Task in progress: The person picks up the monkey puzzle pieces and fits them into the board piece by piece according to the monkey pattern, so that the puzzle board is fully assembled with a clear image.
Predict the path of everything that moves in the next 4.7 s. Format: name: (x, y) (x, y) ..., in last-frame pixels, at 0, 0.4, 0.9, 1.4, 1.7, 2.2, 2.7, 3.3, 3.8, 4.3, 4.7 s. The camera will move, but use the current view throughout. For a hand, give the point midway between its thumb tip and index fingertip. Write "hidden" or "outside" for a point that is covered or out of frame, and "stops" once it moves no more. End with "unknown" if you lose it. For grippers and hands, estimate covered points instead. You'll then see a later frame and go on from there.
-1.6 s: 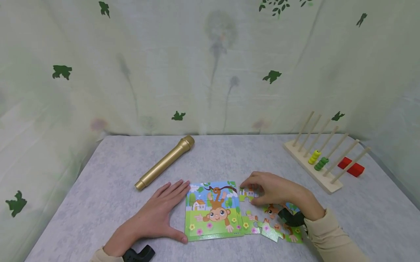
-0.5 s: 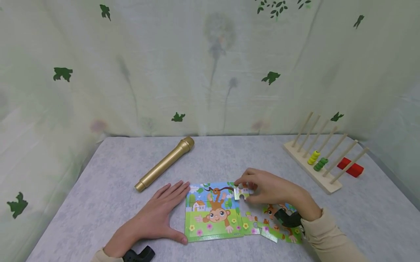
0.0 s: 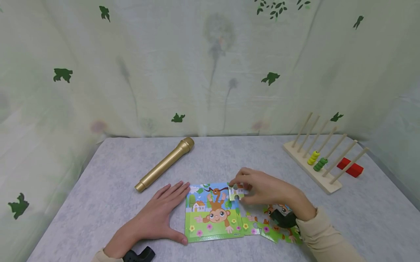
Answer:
puzzle piece with house picture: (237, 193) (229, 194) (218, 197) (209, 202) (203, 205) (200, 208) stops
right hand: (229, 193) (223, 193) (211, 197) (202, 202) (197, 205) (194, 211) stops

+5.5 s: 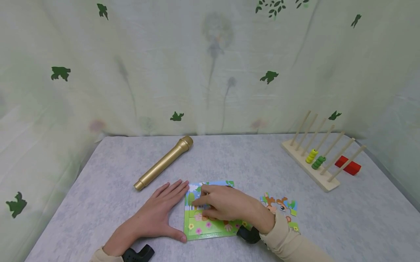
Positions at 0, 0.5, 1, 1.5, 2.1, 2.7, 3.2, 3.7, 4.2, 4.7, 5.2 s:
right hand: (191, 210) (195, 207) (204, 205) (217, 203) (231, 201) (244, 203) (253, 202) (259, 201) stops

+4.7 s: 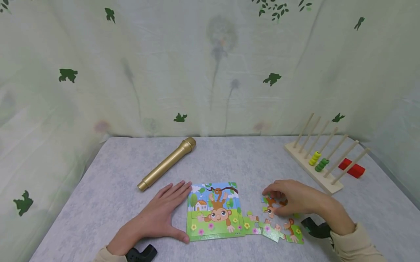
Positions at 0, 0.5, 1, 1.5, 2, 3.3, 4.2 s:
puzzle piece with monkey face and body: (271, 207) (270, 207) (267, 204) (263, 202) (259, 200) (241, 200) (226, 207)
right hand: (262, 204) (261, 204) (259, 201) (255, 200) (252, 197) (237, 197) (219, 202)

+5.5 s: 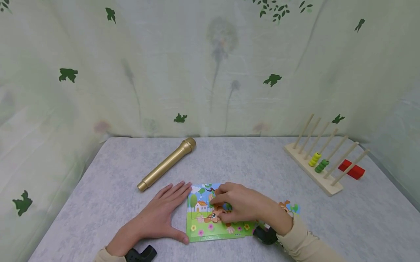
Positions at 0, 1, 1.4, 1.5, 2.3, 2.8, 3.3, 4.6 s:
right hand: (209, 210) (209, 209) (207, 211) (208, 211) (217, 203) (228, 201) (241, 195) (268, 200)

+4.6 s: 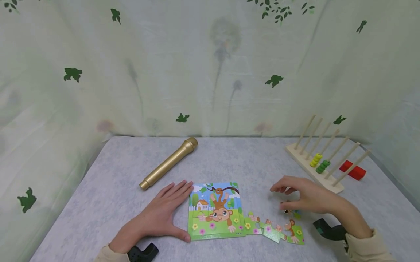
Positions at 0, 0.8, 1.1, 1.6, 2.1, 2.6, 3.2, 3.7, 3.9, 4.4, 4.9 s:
puzzle piece with monkey eye and tree: (291, 211) (290, 208) (287, 206) (284, 202) (283, 202) (279, 200) (273, 197) (263, 192) (258, 193) (250, 196) (243, 201)
right hand: (269, 199) (277, 205) (275, 204) (275, 203) (275, 203) (272, 200) (267, 196) (257, 193) (253, 192) (244, 197) (237, 200)

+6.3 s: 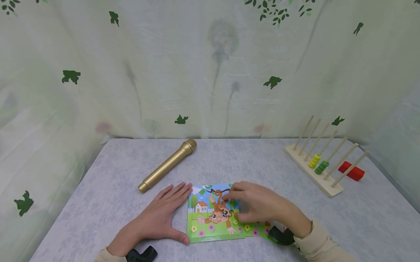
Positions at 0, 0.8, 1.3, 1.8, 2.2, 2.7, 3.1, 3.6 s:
right hand: (223, 207) (222, 211) (221, 212) (221, 210) (220, 211) (224, 208) (230, 209) (237, 219)

